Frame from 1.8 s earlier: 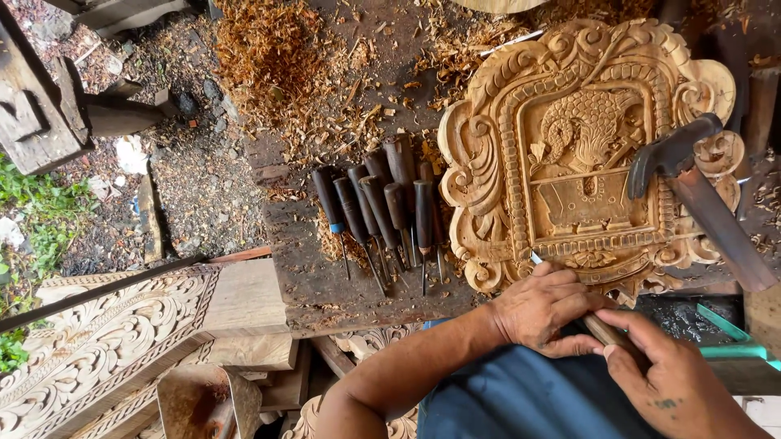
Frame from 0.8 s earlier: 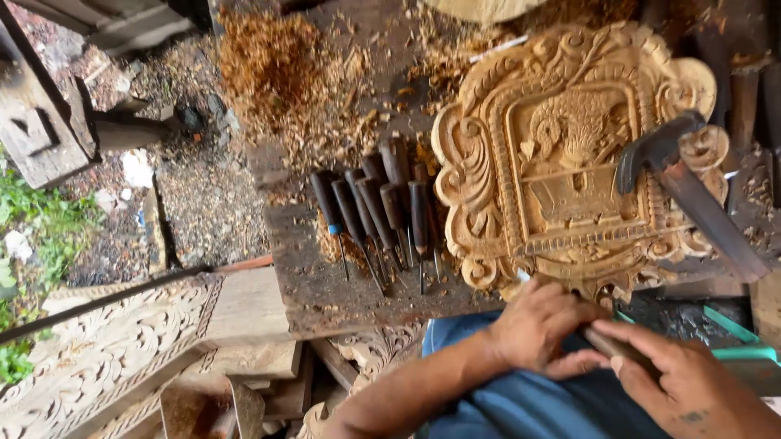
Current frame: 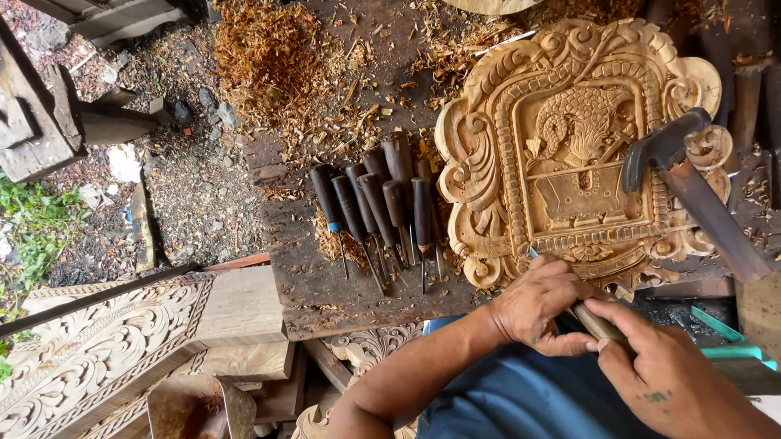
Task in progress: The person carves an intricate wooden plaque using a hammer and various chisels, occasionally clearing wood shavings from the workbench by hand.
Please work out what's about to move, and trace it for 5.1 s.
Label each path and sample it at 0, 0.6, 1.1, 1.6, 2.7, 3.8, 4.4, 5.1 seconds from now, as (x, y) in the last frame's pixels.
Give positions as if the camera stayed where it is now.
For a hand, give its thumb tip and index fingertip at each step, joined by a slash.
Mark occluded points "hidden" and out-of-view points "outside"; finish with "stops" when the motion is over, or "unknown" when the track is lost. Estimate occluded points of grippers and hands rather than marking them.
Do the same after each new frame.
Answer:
carving chisel with brown wooden handle: (585, 315) (594, 323) (513, 252) hidden hidden hidden (472, 256) (545, 286)
left hand: (594, 352)/(596, 292) (594, 350)/(594, 305) (512, 274)/(515, 260) (491, 239)/(494, 234) (521, 243)/(513, 234) (522, 255)/(516, 243) (516, 255)/(512, 241) (525, 272)/(523, 256)
right hand: (599, 347)/(598, 302) (624, 364)/(617, 326) (523, 271)/(486, 222) (363, 240)/(333, 201) (379, 326)/(385, 305) (395, 389)/(425, 374) outside (437, 373)/(412, 358)

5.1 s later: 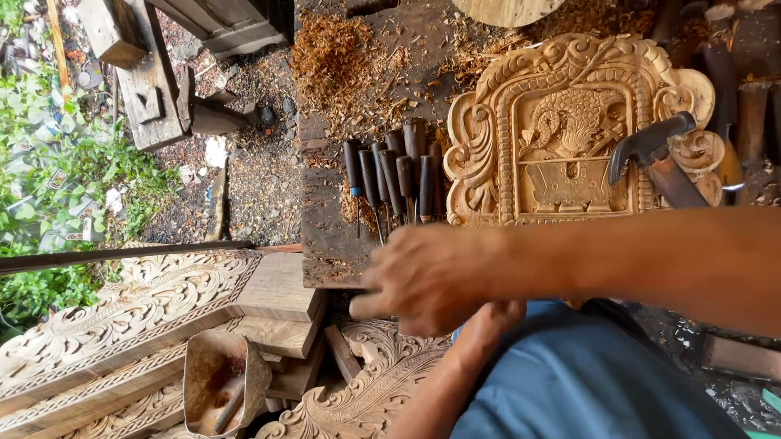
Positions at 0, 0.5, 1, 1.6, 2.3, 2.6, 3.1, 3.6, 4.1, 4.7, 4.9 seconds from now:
carving chisel with brown wooden handle: (538, 289) (597, 321) (589, 299) (585, 300) (590, 312) (592, 308) (611, 278) (588, 289) (600, 289) (589, 299) (587, 292)
left hand: (524, 277)/(522, 260) (584, 315)/(611, 285) (585, 314)/(605, 273) (586, 322)/(600, 277) (582, 343)/(617, 284) (587, 334)/(614, 280) (615, 303)/(617, 248) (587, 318)/(607, 264) (596, 323)/(608, 267) (587, 336)/(610, 278) (587, 334)/(604, 267)
right hand: (406, 309)/(389, 298) (616, 354)/(607, 319) (597, 326)/(601, 296) (598, 331)/(599, 296) (601, 341)/(602, 312) (604, 341)/(603, 304) (634, 305)/(616, 285) (606, 322)/(602, 287) (613, 324)/(606, 296) (598, 326)/(597, 298) (599, 315)/(594, 287)

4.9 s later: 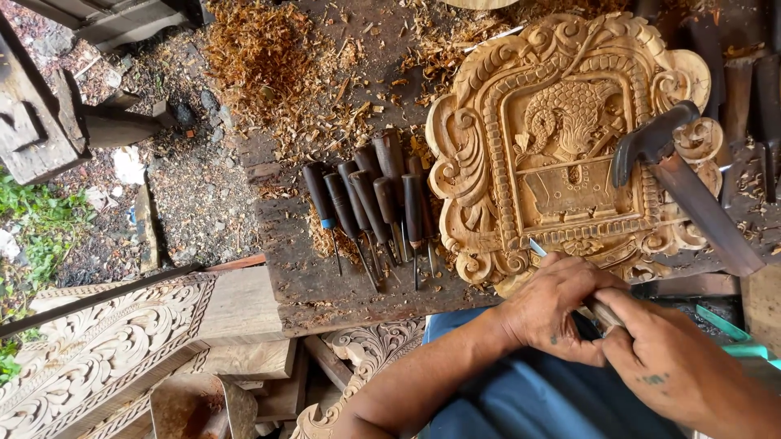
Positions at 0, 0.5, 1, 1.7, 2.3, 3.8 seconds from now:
carving chisel with brown wooden handle: (594, 306) (575, 272) (448, 241) (452, 228) (455, 216) (459, 210)
left hand: (602, 358)/(613, 283) (564, 290)/(556, 244) (480, 231)/(466, 226) (479, 217)/(486, 210) (480, 212)/(466, 198) (494, 217)/(475, 194)
right hand: (608, 328)/(597, 294) (643, 287)/(609, 258) (562, 268)/(540, 219) (397, 266)/(371, 231) (351, 211)/(372, 210) (352, 213)/(385, 215)

